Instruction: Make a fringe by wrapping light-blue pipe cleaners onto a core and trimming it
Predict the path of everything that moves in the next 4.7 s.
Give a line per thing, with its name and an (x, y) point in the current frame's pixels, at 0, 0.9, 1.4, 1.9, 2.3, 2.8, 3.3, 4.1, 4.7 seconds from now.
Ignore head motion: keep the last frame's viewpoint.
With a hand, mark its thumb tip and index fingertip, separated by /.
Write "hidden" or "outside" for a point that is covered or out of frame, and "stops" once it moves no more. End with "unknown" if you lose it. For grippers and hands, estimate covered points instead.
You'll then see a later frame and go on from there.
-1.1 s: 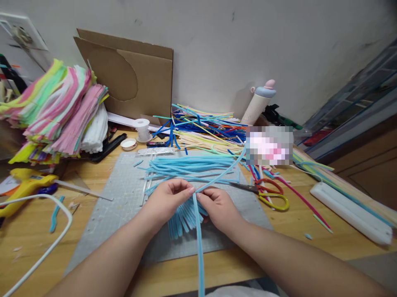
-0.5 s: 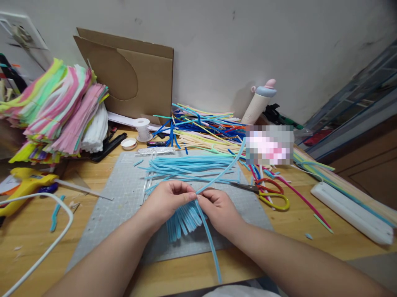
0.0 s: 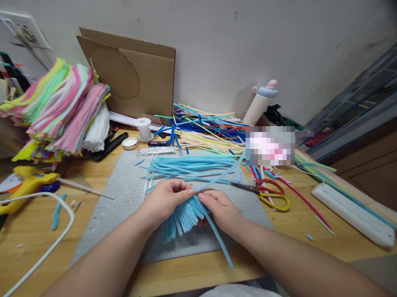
light-blue pipe cleaner fringe: (183, 216) (175, 202) (176, 204) (176, 207) (175, 206) (177, 206) (175, 213) (177, 210) (182, 217)
left hand: (198, 191)/(192, 195) (184, 176)/(181, 181) (188, 180)/(184, 186) (190, 184)/(187, 187) (188, 182)/(186, 188) (188, 180)/(185, 185) (193, 195)/(192, 195) (193, 191)/(189, 181) (199, 201)/(196, 186)
right hand: (196, 194)/(198, 211) (198, 199)/(205, 204) (196, 199)/(198, 205) (192, 200)/(198, 210) (191, 202)/(193, 211) (194, 196)/(197, 198) (193, 198)/(196, 202) (195, 197)/(200, 200) (192, 199)/(192, 197)

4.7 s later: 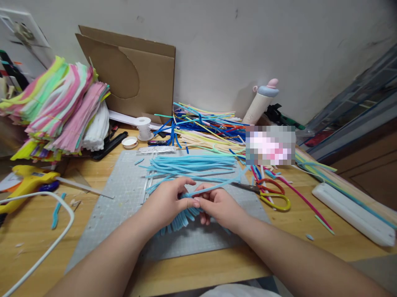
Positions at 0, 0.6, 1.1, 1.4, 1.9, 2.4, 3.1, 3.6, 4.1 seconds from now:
light-blue pipe cleaner fringe: (182, 217) (182, 210) (182, 210) (179, 199) (179, 198) (179, 196) (178, 199) (176, 203) (176, 208)
left hand: (199, 200)/(196, 186) (193, 193)/(188, 197) (195, 187)/(192, 191) (188, 177)/(185, 180) (187, 177)/(183, 180) (186, 177)/(183, 180) (187, 177)/(184, 179) (188, 177)/(185, 179) (192, 186)/(189, 189)
right hand: (192, 198)/(192, 197) (194, 194)/(194, 195) (196, 191)/(196, 192) (199, 188)/(200, 192) (198, 192)/(201, 195) (199, 189)/(201, 190) (197, 193)/(200, 192) (198, 195)/(202, 195) (200, 209)/(204, 207)

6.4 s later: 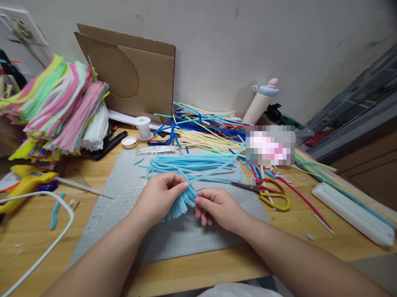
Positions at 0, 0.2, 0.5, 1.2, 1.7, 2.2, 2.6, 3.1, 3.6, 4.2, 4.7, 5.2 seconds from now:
light-blue pipe cleaner fringe: (181, 203) (181, 203) (180, 204) (190, 201) (167, 211) (165, 209) stops
left hand: (189, 183)/(187, 188) (189, 184)/(187, 188) (189, 184)/(187, 189) (180, 206)/(190, 203) (173, 238)/(180, 224) (185, 242)/(187, 206) (185, 243)/(186, 206) (186, 243)/(186, 205) (186, 241)/(189, 207) (186, 241)/(189, 207) (186, 241)/(188, 207) (185, 241)/(190, 211)
right hand: (193, 198)/(197, 210) (193, 198)/(198, 212) (194, 199)/(198, 213) (195, 193)/(184, 188) (205, 189)/(189, 184) (198, 227)/(182, 208) (197, 225)/(182, 210) (198, 220)/(184, 218) (202, 217)/(186, 211) (199, 215)/(184, 201) (197, 217)/(181, 205) (262, 181)/(258, 181)

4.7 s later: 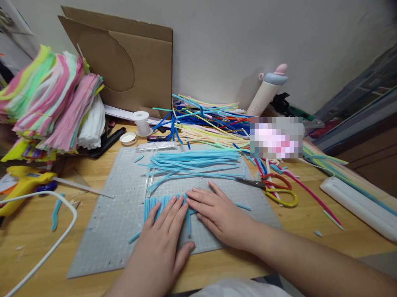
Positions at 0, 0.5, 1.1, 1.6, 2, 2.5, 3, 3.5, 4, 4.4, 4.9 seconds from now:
red and yellow scissors: (269, 186) (266, 186) (275, 186) (266, 204) (254, 226) (235, 228) (228, 221) (227, 222) (223, 217) (220, 214) (218, 214)
left hand: (190, 240)/(191, 206) (189, 240)/(193, 210) (186, 239)/(194, 210) (181, 243)/(192, 213) (181, 237)/(186, 214) (187, 239)/(185, 225) (185, 236)/(184, 229) stops
right hand: (200, 216)/(184, 204) (269, 176)/(263, 176) (282, 187)/(276, 183) unknown

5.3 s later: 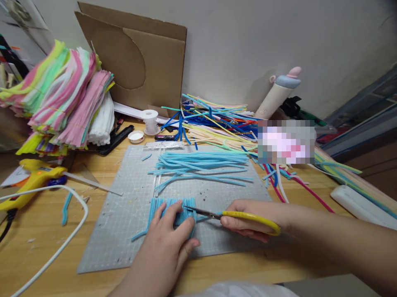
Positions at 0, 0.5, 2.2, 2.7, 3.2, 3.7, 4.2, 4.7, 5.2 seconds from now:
light-blue pipe cleaner fringe: (172, 209) (173, 209) (173, 207) (173, 211) (176, 218) (176, 218) (176, 218) (183, 215) (172, 214)
red and yellow scissors: (231, 218) (232, 219) hidden (310, 200) stops
long light-blue pipe cleaner: hidden hidden hidden (205, 170) (210, 170) (214, 194) (264, 212) (276, 208) (311, 220)
short light-blue pipe cleaner offcut: hidden hidden (219, 245) (219, 245) (219, 245) (219, 245) (219, 245) (219, 245) (225, 251)
left hand: (191, 236)/(193, 228) (191, 237)/(193, 228) (186, 223)/(192, 208) (188, 232)/(192, 210) (175, 211)/(160, 186) (194, 205)/(196, 202) (203, 238)/(205, 243) (191, 218)/(195, 209) (212, 237)/(217, 245)

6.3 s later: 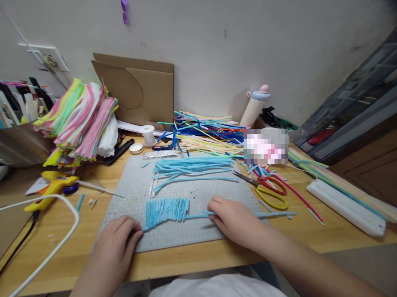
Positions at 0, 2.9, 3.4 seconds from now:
light-blue pipe cleaner fringe: (167, 210) (193, 209) (189, 211)
long light-blue pipe cleaner: (254, 215) (254, 231) (254, 231)
left hand: (143, 230)/(139, 235) (174, 200)/(174, 204) (179, 210)/(178, 213)

